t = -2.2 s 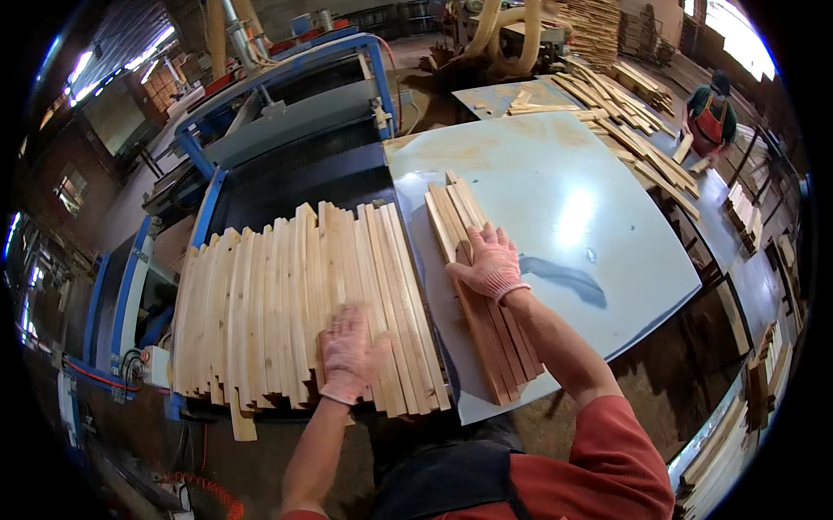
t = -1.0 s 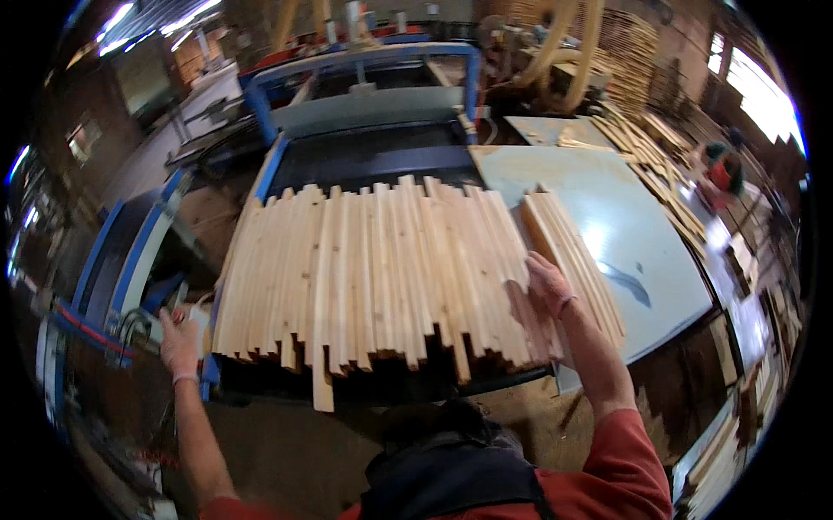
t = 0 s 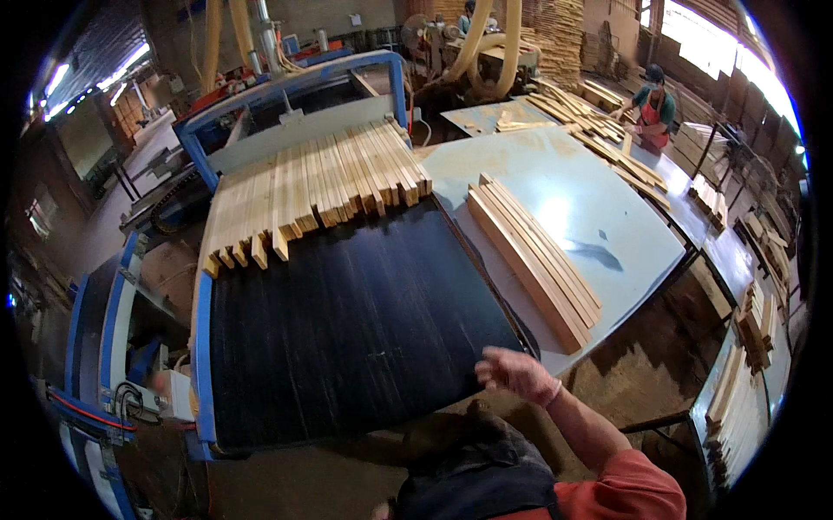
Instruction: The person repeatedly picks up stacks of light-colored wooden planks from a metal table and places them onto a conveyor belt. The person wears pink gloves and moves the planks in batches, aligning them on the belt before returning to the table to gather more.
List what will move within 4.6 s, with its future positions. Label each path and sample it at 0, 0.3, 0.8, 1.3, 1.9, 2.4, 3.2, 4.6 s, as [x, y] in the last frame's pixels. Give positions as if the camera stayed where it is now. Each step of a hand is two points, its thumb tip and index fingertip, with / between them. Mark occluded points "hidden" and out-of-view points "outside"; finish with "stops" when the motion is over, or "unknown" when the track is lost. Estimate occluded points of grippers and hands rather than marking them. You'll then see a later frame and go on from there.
batch of pale wooden planks: hidden [743, 391] [743, 391] [743, 391] [743, 391] [743, 391] [743, 399] [726, 375]
left hand: [399, 476]/[405, 484] [406, 448]/[407, 455] [497, 433]/[490, 438] [558, 411]/[551, 416] [650, 369]/[646, 370] [722, 379]/[721, 377] [732, 373]/[727, 376] [711, 355]/[706, 358]
right hand: [502, 361]/[486, 354] [540, 431]/[539, 430] [581, 478]/[577, 483] [630, 463]/[622, 468] [646, 479]/[648, 477] [711, 452]/[706, 458] [729, 467]/[723, 471] [740, 407]/[735, 408]

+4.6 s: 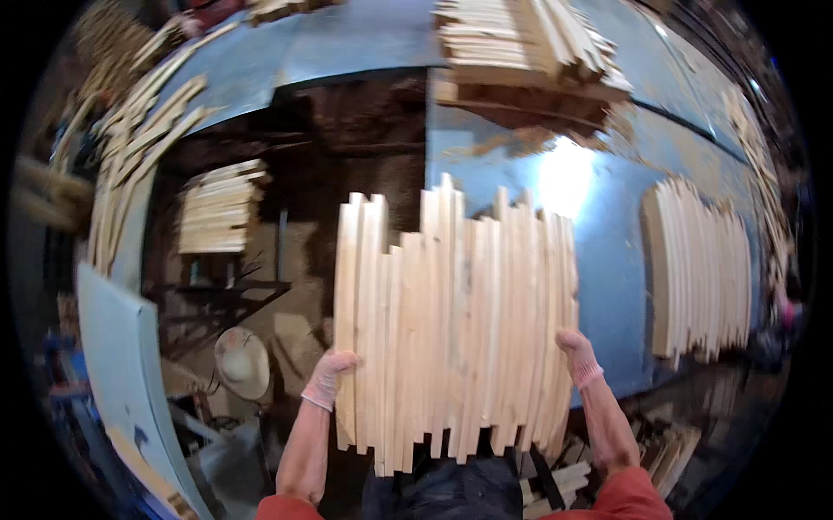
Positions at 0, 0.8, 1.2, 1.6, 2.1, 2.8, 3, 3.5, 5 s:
small bundle of wooden planks: [148, 476] [148, 476] [148, 476] [148, 476] [143, 474] outside outside outside hidden
batch of pale wooden planks: [453, 325] [205, 404] [173, 408] [150, 370] [137, 401] [173, 511] outside outside hidden
left hand: [355, 359]/[366, 348] [187, 485]/[191, 464] [160, 474]/[168, 461] [131, 430]/[146, 434] [142, 474]/[144, 481] outside outside outside [279, 417]/[284, 418]
right hand: [560, 334]/[550, 330] [258, 353]/[280, 348] [153, 330]/[157, 332] [142, 289]/[144, 292] [126, 312]/[128, 312] [143, 466]/[145, 468] [158, 499]/[156, 494] outside/[174, 514] [403, 477]/[410, 483]

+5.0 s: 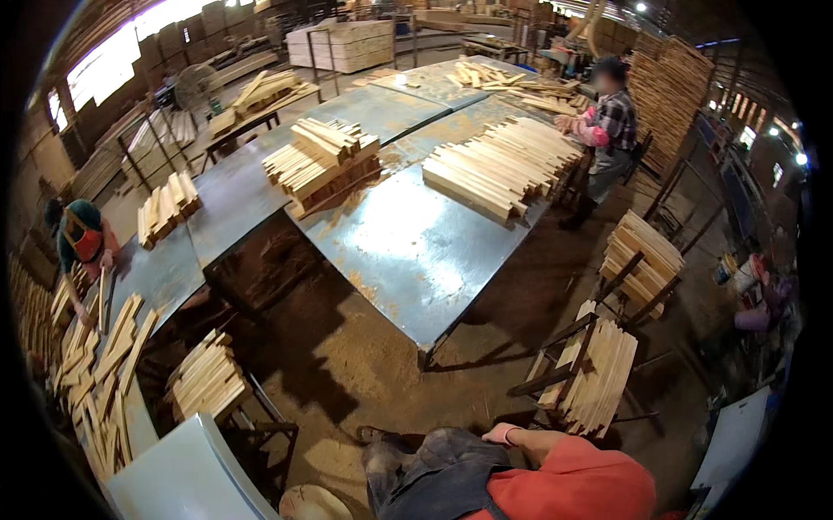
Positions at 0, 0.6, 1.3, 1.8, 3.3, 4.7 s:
batch of light wooden planks: [176, 203] [176, 203] [176, 203] [176, 203] [179, 211] [221, 234]
broad wooden plank: hidden hidden [154, 202] [154, 202] [153, 202] [192, 215]
broad wooden plank: hidden hidden [177, 187] [177, 187] [179, 192] [221, 199]
left hand: [365, 492]/[370, 495] [266, 374]/[272, 377] [249, 369]/[255, 376] [193, 271]/[196, 273] [163, 225]/[162, 232] [213, 262]/[195, 262]
right hand: [481, 438]/[493, 441] [380, 366]/[379, 364] [295, 272]/[300, 274] [253, 242]/[254, 242] [202, 198]/[209, 197] [246, 232]/[257, 220]

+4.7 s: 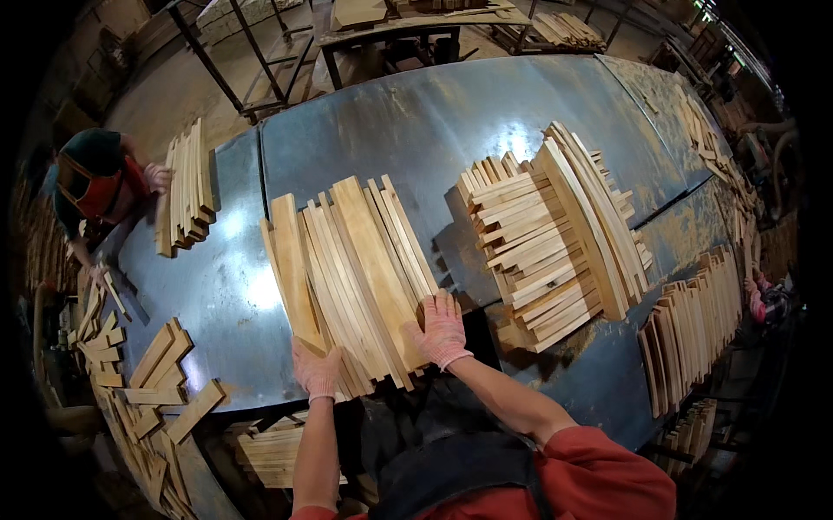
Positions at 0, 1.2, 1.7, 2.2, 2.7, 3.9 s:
broad wooden plank: [295, 273] [324, 291] [361, 296] [363, 315] [341, 317] [376, 317]
broad wooden plank: [377, 270] [372, 276] [391, 295] [396, 303] [390, 313] hidden
left hand: [331, 349]/[295, 337] [390, 351]/[364, 341] [393, 372]/[362, 357] [381, 379]/[370, 370] [368, 385]/[345, 377] [432, 402]/[409, 372]
right hand: [411, 326]/[432, 296] [395, 343]/[398, 321] [422, 341]/[411, 331] [424, 352]/[423, 330] [413, 386]/[421, 349] [403, 369]/[415, 340]

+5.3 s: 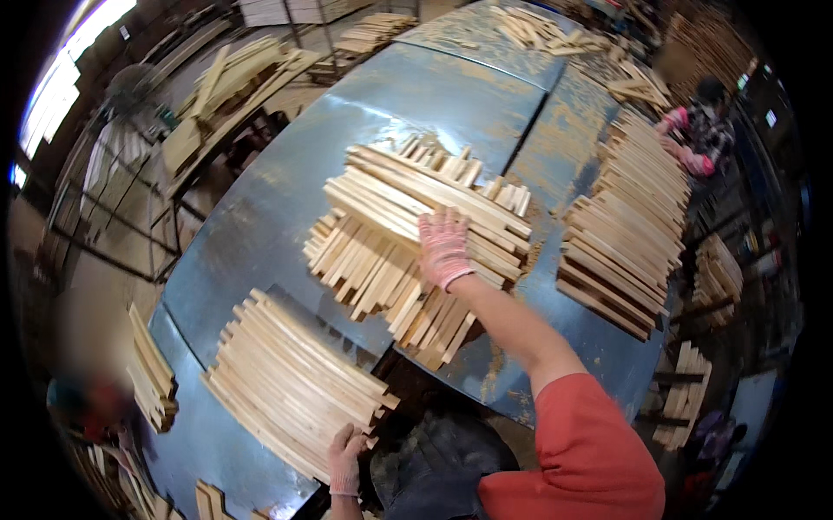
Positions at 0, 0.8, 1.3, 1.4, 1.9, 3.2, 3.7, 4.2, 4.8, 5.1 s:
batch of light wooden planks: [297, 383] [296, 385] [316, 390] [303, 389] [304, 388] outside outside outside hidden hidden
narrow bundle of long planks: [436, 214] [437, 189] [442, 176] stops
left hand: [356, 434]/[352, 425] [304, 434]/[292, 427] [273, 446]/[263, 448] [280, 443]/[268, 444] [271, 433]/[272, 426] outside unknown
right hand: [424, 249]/[427, 213] [441, 226]/[446, 186] [320, 342]/[318, 316] [326, 335]/[328, 312] [332, 352]/[336, 340] outside outside unknown

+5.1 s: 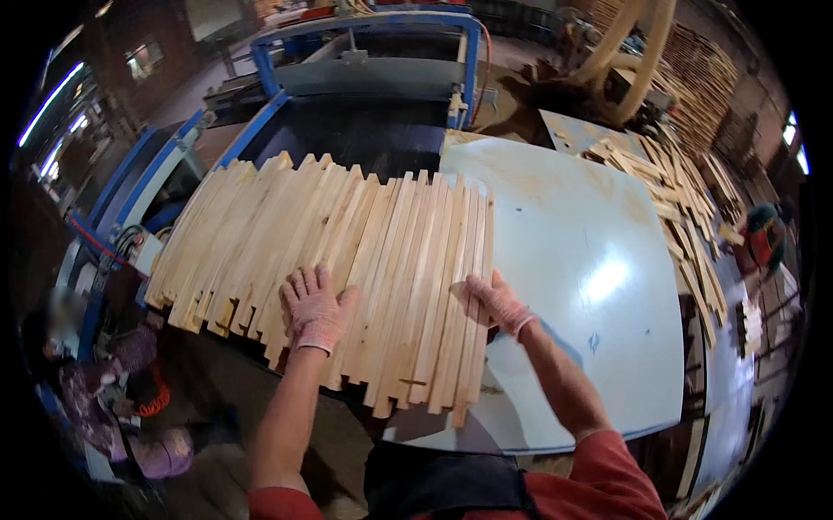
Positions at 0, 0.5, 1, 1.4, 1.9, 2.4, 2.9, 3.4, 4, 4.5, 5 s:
batch of light wooden planks: [416, 289] [413, 290] [378, 279] [359, 285] [353, 279] [339, 259] [339, 259] hidden hidden hidden hidden
small bundle of light planks: hidden [467, 300] [491, 311] [501, 366] [501, 366] [501, 366] [501, 366] [501, 366] [501, 366] hidden hidden
left hand: [353, 289]/[319, 263] [406, 319]/[404, 286] [397, 323]/[397, 288] [218, 258]/[191, 233] [155, 263]/[133, 248] [193, 417]/[209, 418] [275, 440]/[279, 448] [339, 432]/[335, 434] [431, 472]/[422, 470] [494, 484]/[494, 479] outside
right hand: [467, 282]/[477, 282] [421, 284]/[454, 250] [457, 280]/[485, 248] [447, 277]/[471, 244] [424, 282]/[439, 278] [387, 342]/[408, 330] [360, 456]/[375, 434] outside outside outside outside

